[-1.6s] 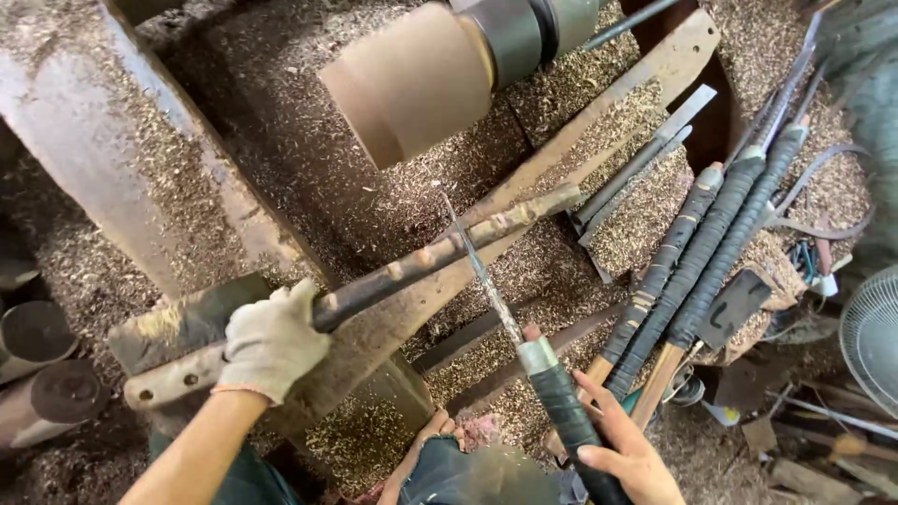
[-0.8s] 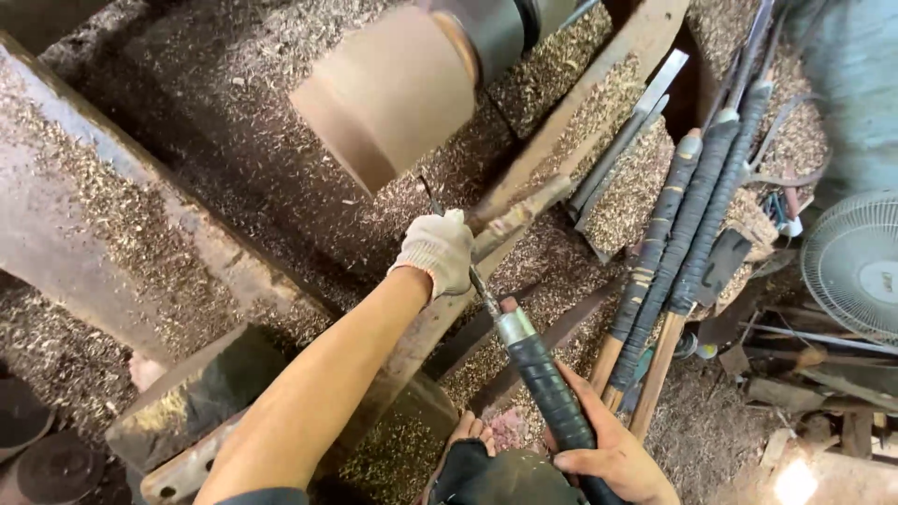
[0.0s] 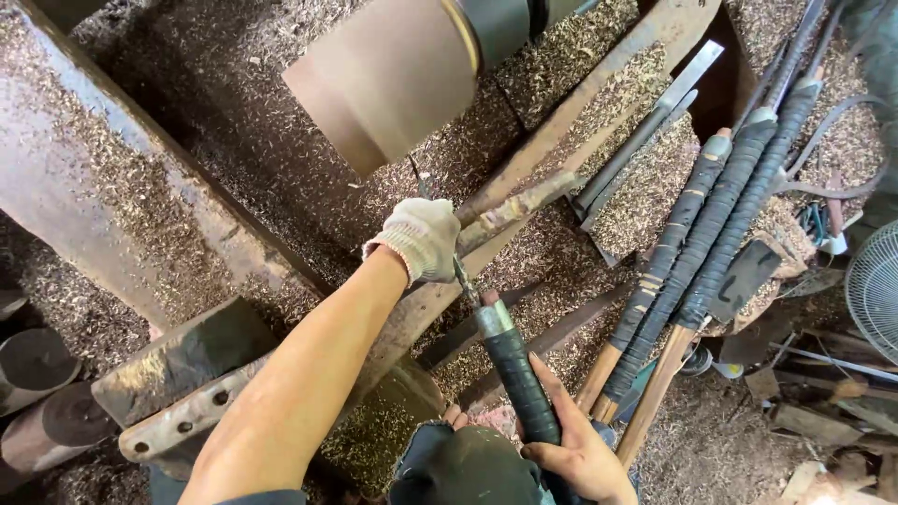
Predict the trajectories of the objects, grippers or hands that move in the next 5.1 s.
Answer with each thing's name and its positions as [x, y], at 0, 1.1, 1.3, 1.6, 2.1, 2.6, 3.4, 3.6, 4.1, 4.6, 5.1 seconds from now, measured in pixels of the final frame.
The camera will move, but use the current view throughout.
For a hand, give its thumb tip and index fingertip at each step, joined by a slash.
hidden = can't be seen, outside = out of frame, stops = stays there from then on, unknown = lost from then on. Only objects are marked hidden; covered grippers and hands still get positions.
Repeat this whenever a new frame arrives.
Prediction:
long turning chisel with black-wrapped handle: [494, 320] [489, 323] [491, 324] [490, 319] [497, 316] [491, 321] [494, 315] [499, 315] [516, 323] [498, 327] [492, 318]
left hand: [444, 266]/[434, 250] [440, 264]/[430, 250] [440, 265]/[430, 250] [434, 270]/[420, 256] [427, 271]/[416, 260] [431, 263]/[419, 255] [431, 268]/[420, 257] [434, 273]/[421, 258] [428, 250]/[441, 215] [455, 231]/[452, 207] [449, 212]/[440, 205]
right hand: [524, 457]/[530, 356] [516, 459]/[523, 368] [514, 458]/[523, 367] [526, 456]/[527, 363] [548, 448]/[537, 350] [518, 455]/[524, 369] [538, 448]/[526, 364] [545, 445]/[533, 361] [574, 454]/[567, 352] [528, 469]/[534, 370] [522, 462]/[521, 380]

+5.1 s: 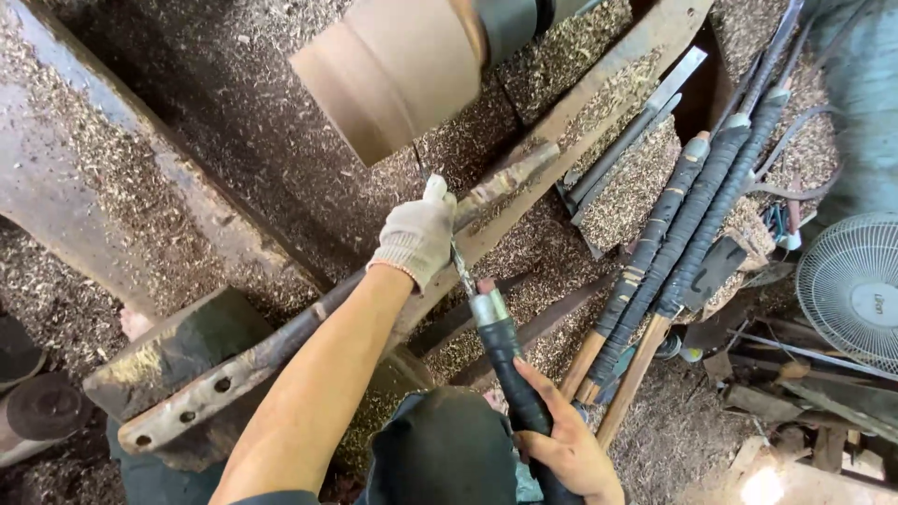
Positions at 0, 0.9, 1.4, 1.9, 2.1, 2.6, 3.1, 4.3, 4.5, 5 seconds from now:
long turning chisel with black-wrapped handle: [490, 309] [502, 301] [488, 313] [493, 313] [498, 312] [511, 300] [529, 301] [500, 317] [492, 322] [464, 328]
left hand: [449, 204]/[438, 198] [431, 231]/[425, 214] [448, 210]/[440, 214] [452, 214]/[439, 219] [443, 215]/[433, 216] [434, 246]/[427, 223] [436, 249]/[452, 206] [438, 251]/[439, 226] stops
right hand: [518, 445]/[516, 368] [561, 430]/[540, 346] [517, 447]/[514, 369] [527, 445]/[521, 370] [543, 442]/[534, 365] [582, 414]/[555, 339] [631, 388]/[608, 340] [574, 442]/[541, 368] [553, 451]/[525, 380] [487, 463]/[480, 393]

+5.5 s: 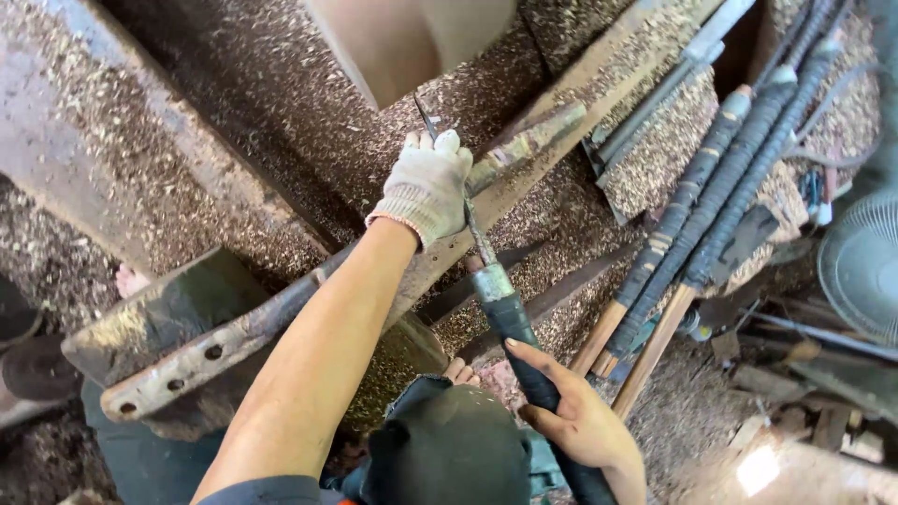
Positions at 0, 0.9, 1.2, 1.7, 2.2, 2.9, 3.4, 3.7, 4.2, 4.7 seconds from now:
long turning chisel with black-wrapped handle: [492, 283] [532, 261] [521, 270] [506, 286] [551, 274] [619, 257] [590, 212] [589, 215] [576, 218] [562, 222]
tool rest bar with three holes: [345, 260] [345, 260] [345, 260] [345, 260] [345, 260] [366, 224] [346, 231] stops
left hand: [450, 193]/[453, 177] [466, 200]/[454, 184] [467, 196]/[463, 177] [478, 206]/[477, 173] [447, 89]/outside [367, 251]/[339, 243] [499, 142]/[504, 130] [497, 155]/[499, 131] [502, 136]/[505, 120] [509, 112]/[504, 104]
right hand: [525, 416]/[512, 346] [608, 378]/[572, 315] [580, 396]/[556, 331] [539, 423]/[533, 353] unknown

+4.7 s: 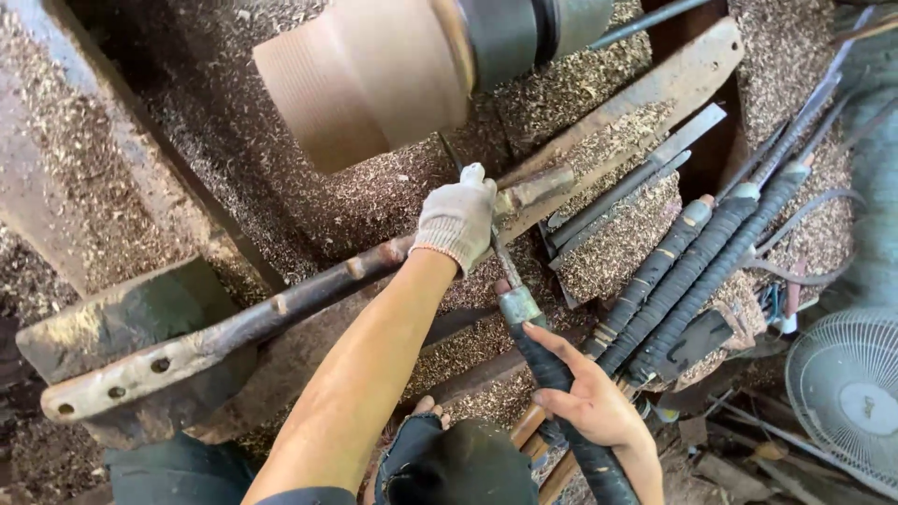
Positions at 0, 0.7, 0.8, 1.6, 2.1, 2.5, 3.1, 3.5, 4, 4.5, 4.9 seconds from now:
long turning chisel with black-wrapped handle: [519, 304] [498, 303] [502, 299] [521, 297] [506, 307] [492, 312] [519, 310] [532, 307] [523, 311] [508, 315] [508, 316]
left hand: [482, 199]/[479, 190] [466, 205]/[469, 193] [465, 206]/[469, 194] [471, 205]/[464, 197] [478, 202]/[471, 189] [474, 209]/[470, 189] [481, 198]/[465, 197] [471, 215]/[474, 205] [481, 201]/[474, 189] [489, 192]/[476, 188] [491, 190]/[475, 189]
right hand: [538, 402]/[525, 329] [515, 396]/[503, 326] [522, 393]/[505, 321] [559, 392]/[527, 323] [524, 401]/[508, 336] [495, 408]/[489, 343] [547, 401]/[525, 336] [568, 399]/[538, 336] [550, 406]/[529, 345] [521, 413]/[513, 352] [519, 411]/[511, 351]

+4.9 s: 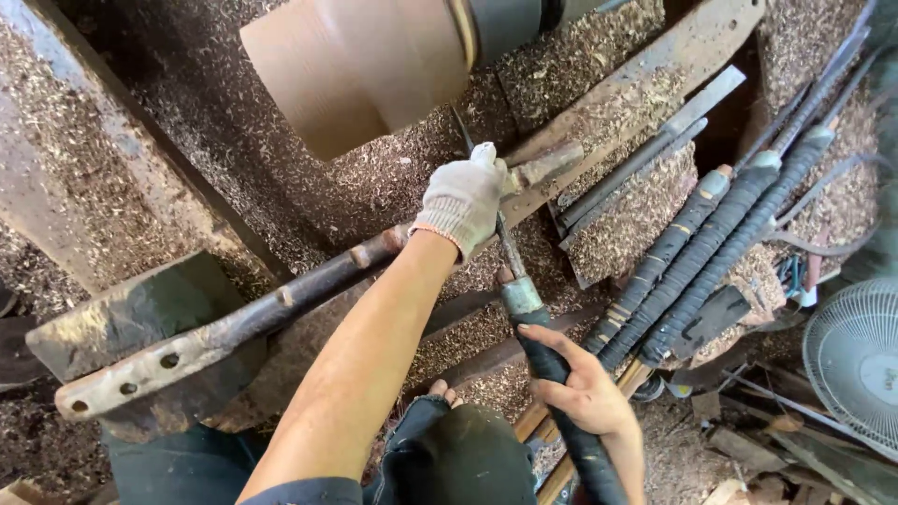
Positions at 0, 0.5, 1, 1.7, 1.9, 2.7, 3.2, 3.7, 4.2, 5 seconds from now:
left hand: [500, 167]/[484, 167] [491, 178]/[484, 160] [477, 202]/[493, 171] [471, 204]/[478, 183] [474, 206]/[476, 185] [469, 207]/[468, 179] [468, 196]/[476, 178] [483, 173]/[495, 147] [467, 199]/[488, 158] [465, 213]/[476, 179]
right hand: [536, 392]/[526, 331] [549, 384]/[532, 324] [523, 389]/[516, 330] [535, 388]/[520, 326] [549, 385]/[529, 326] [567, 374]/[543, 322] [536, 371]/[513, 319] [532, 372]/[514, 317] [561, 378]/[530, 327] [559, 392]/[534, 340]

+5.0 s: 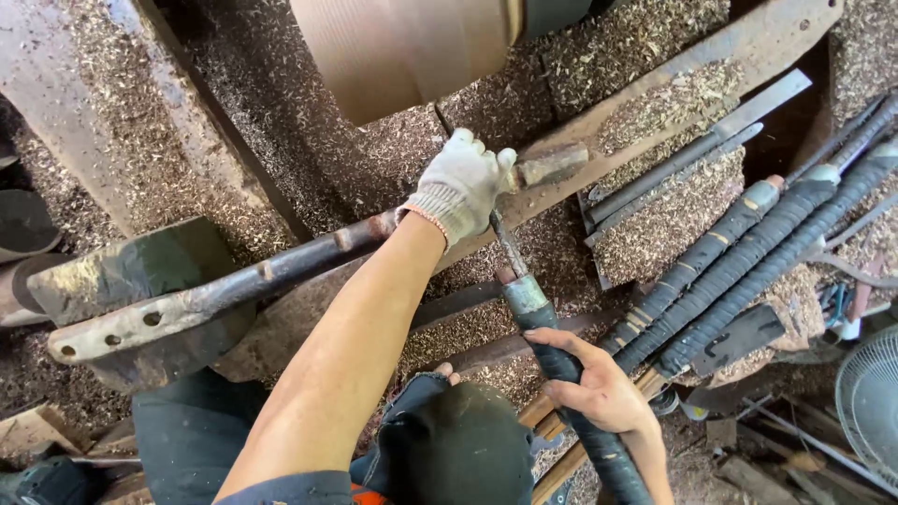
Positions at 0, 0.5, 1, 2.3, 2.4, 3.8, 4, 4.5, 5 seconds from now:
long turning chisel with black-wrapped handle: [525, 295] [495, 302] [532, 295] [524, 300] [522, 303] [560, 283] [553, 289] [528, 300] [528, 301]
left hand: [479, 199]/[494, 166] [481, 201]/[496, 170] [495, 202]/[498, 176] [490, 208]/[497, 181] [490, 209]/[497, 182] [504, 214]/[497, 205] [502, 210]/[501, 197] [497, 218]/[501, 190] [498, 221]/[501, 188]
right hand: [548, 394]/[531, 338] [499, 401]/[498, 343] [551, 392]/[536, 334] [539, 399]/[531, 343] [534, 402]/[527, 345] [599, 376]/[577, 325] [584, 384]/[567, 332] [542, 398]/[536, 345] [539, 398]/[534, 345]

